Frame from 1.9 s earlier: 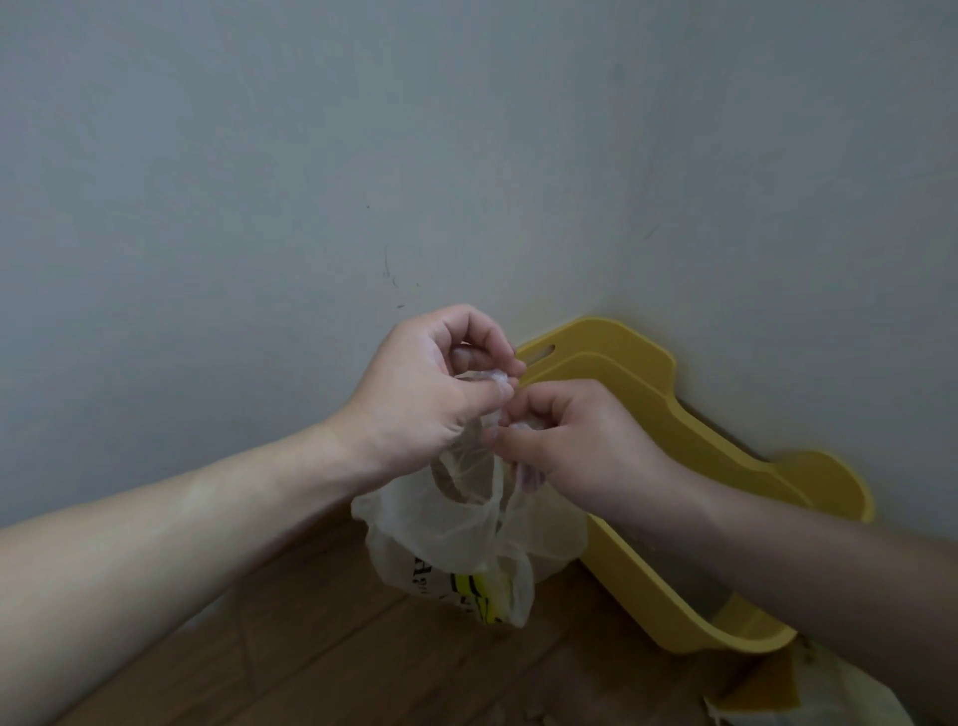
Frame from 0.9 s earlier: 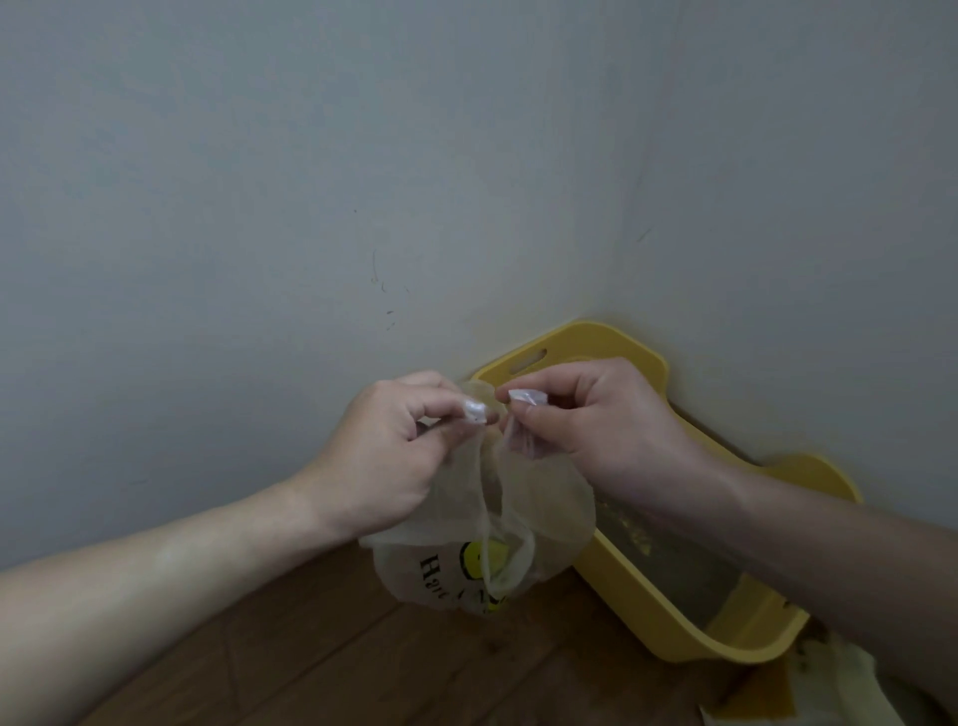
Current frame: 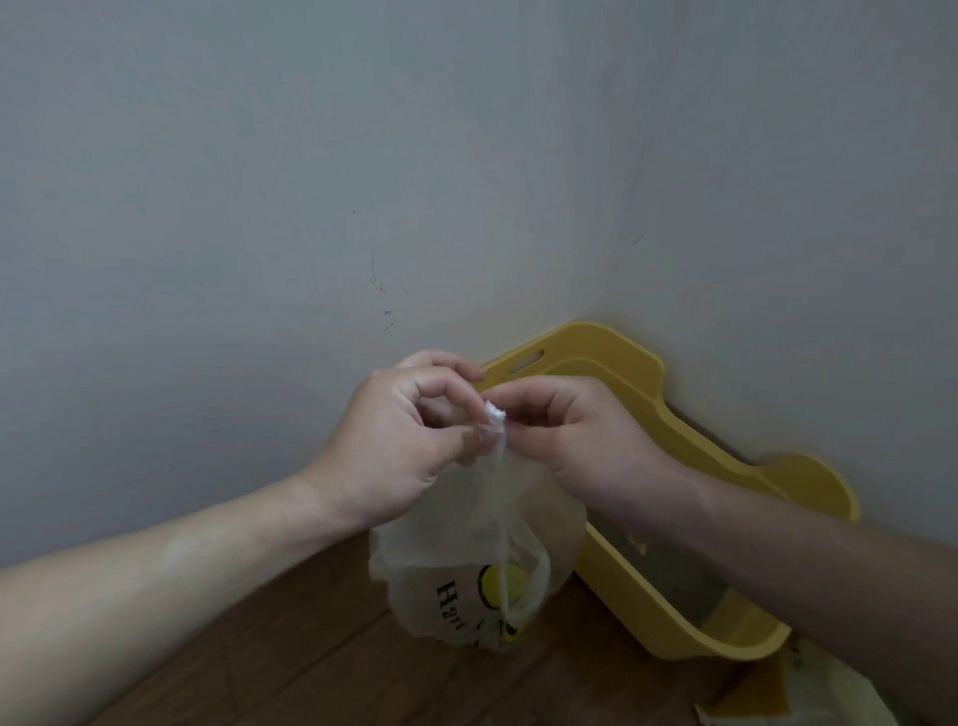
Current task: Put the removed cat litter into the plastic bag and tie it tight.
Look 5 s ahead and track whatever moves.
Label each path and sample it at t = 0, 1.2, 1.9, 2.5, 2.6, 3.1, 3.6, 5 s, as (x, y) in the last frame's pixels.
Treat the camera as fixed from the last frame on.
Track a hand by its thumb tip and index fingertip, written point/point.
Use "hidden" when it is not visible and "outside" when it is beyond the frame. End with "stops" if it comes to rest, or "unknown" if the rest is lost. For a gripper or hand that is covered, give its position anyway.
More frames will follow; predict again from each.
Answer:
translucent white plastic bag with smiley print: (476, 551) (504, 568) (495, 568) (478, 560) (468, 560) (457, 485) (457, 471) (474, 495)
left hand: (499, 438)/(497, 428) (508, 446)/(487, 453) (496, 456)/(494, 417) (495, 454)/(485, 407) (498, 453)/(488, 405) (473, 359)/(472, 335) (399, 359)/(411, 369) (446, 383)/(435, 360)
right hand: (492, 429)/(468, 404) (498, 416)/(499, 438) (510, 457)/(512, 479) (508, 458)/(503, 452) (495, 467)/(496, 460) (536, 360)/(538, 395) (622, 368)/(632, 406) (633, 389)/(633, 391)

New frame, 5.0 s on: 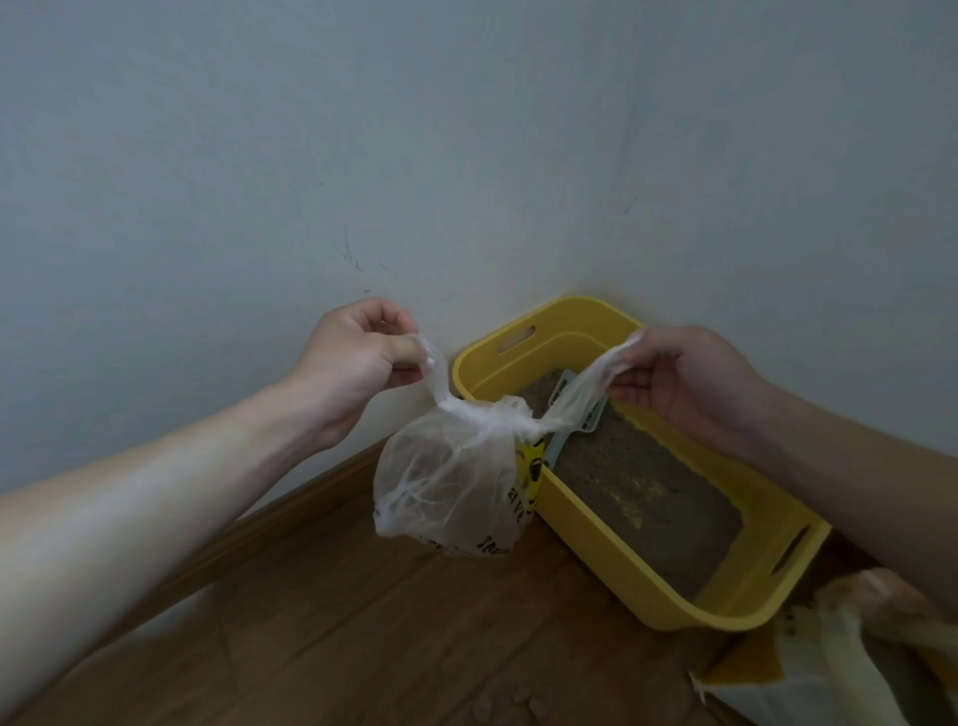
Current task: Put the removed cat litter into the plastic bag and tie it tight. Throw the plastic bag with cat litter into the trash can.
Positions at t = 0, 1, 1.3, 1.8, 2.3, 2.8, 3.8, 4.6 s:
translucent white plastic bag with smiley print: (457, 476) (495, 510) (506, 513) (503, 518) (473, 463) (427, 307) hidden hidden
left hand: (426, 362)/(412, 338) (519, 389)/(511, 352) (536, 403)/(527, 363) (535, 450)/(496, 360) (486, 512)/(455, 416) (432, 387)/(416, 305) unknown
right hand: (620, 362)/(619, 364) (542, 370)/(539, 359) (523, 397)/(524, 355) (511, 366)/(518, 332) (454, 306)/(458, 278) (372, 36)/outside unknown

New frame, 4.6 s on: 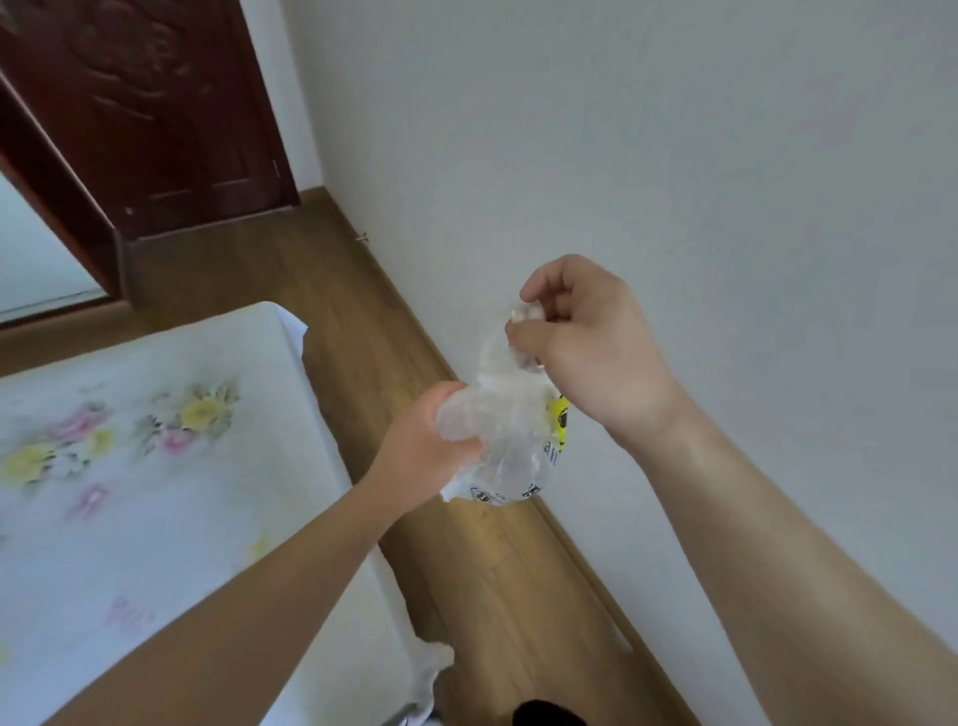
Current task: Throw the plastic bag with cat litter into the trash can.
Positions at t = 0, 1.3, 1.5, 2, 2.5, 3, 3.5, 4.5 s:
translucent white plastic bag with smiley print: (507, 433) (257, 174) (236, 147) (128, 108) (37, 79) outside outside outside
left hand: (484, 443)/(476, 397) (233, 157)/(224, 162) (214, 128)/(204, 130) (107, 95)/(98, 96) (21, 68)/(15, 70) outside outside outside
right hand: (515, 330)/(518, 301) (197, 52)/(191, 37) (180, 37)/(170, 24) (66, 7)/outside outside outside outside outside

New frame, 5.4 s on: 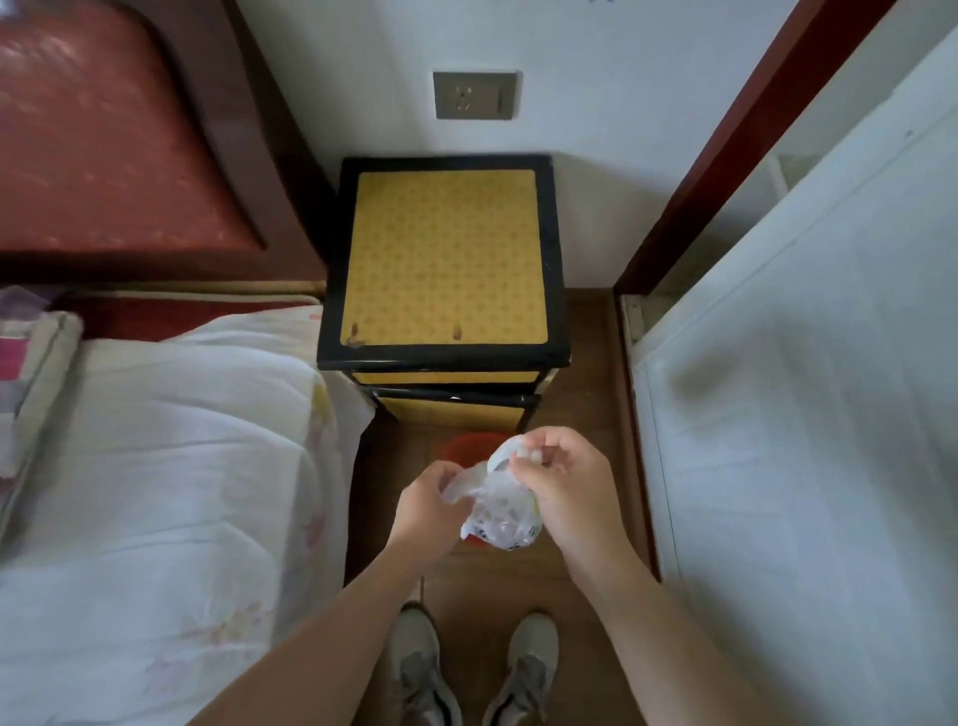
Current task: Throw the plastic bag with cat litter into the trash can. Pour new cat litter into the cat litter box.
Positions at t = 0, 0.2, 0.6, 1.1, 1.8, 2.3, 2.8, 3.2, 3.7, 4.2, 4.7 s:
left hand: (473, 495)/(471, 480) (464, 490)/(466, 474) (471, 494)/(465, 481) (467, 491)/(462, 467) (394, 481)/(397, 440) (153, 618)/(215, 541) unknown
right hand: (518, 459)/(514, 447) (507, 462)/(501, 455) (497, 481)/(494, 473) (515, 490)/(518, 469) (497, 486)/(511, 440) (394, 617)/(453, 524) unknown

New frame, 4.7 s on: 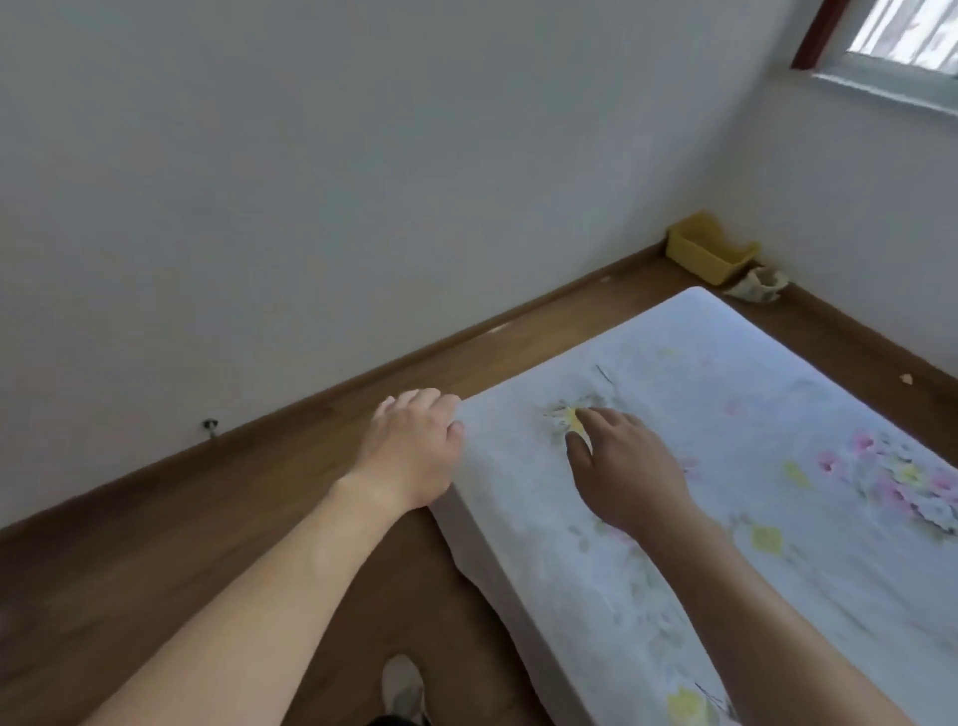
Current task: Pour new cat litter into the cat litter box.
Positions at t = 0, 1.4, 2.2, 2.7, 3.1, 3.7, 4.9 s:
left hand: (452, 416)/(453, 408) (351, 181)/(357, 183) (442, 149)/(451, 153) (529, 127)/(534, 132) (594, 119)/(599, 126) (691, 102)/(693, 107) (813, 115)/(813, 120)
right hand: (576, 430)/(584, 431) (421, 187)/(429, 195) (498, 177)/(506, 187) (585, 151)/(593, 162) (640, 135)/(640, 146) (732, 118)/(735, 129) (843, 125)/(845, 135)

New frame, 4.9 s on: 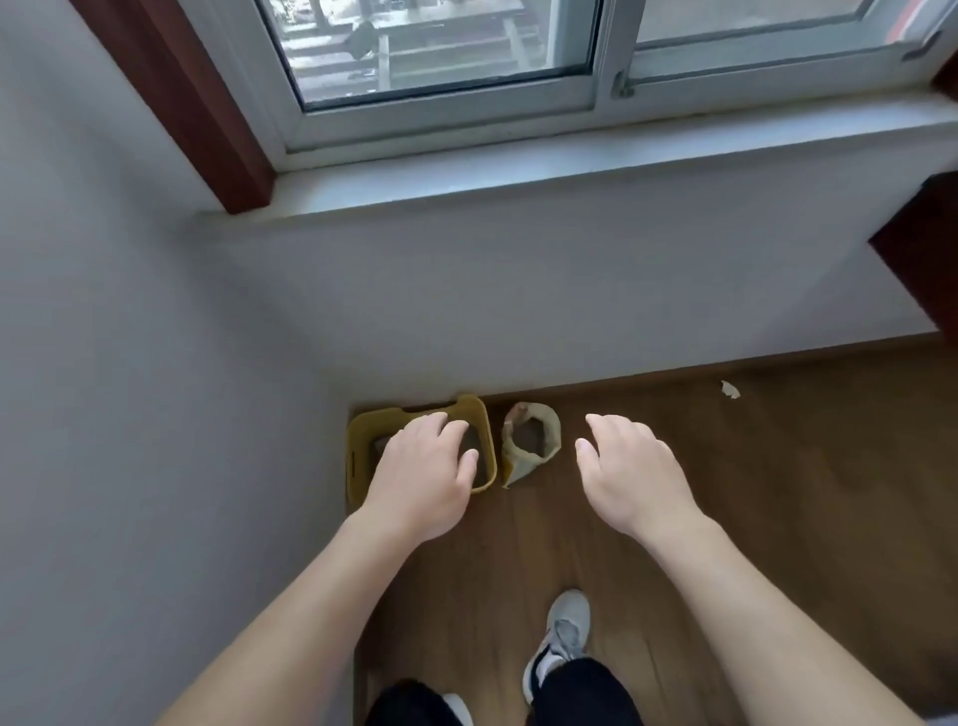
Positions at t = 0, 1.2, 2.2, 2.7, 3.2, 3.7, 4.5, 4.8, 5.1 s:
white and orange cat litter bag: (528, 442) (528, 442) (531, 441) (537, 438) (503, 441) (488, 442) stops
left hand: (475, 443)/(468, 416) (522, 439)/(524, 425) (523, 453)/(518, 456) (527, 452)/(522, 452) (492, 457)/(493, 453) (471, 463)/(473, 459) (458, 468)/(460, 465) stops
right hand: (583, 436)/(587, 423) (538, 413)/(544, 405) (540, 414)/(541, 406) (545, 406)/(545, 400) (501, 404)/(496, 399) (471, 407)/(469, 398) (444, 415)/(445, 408) stops

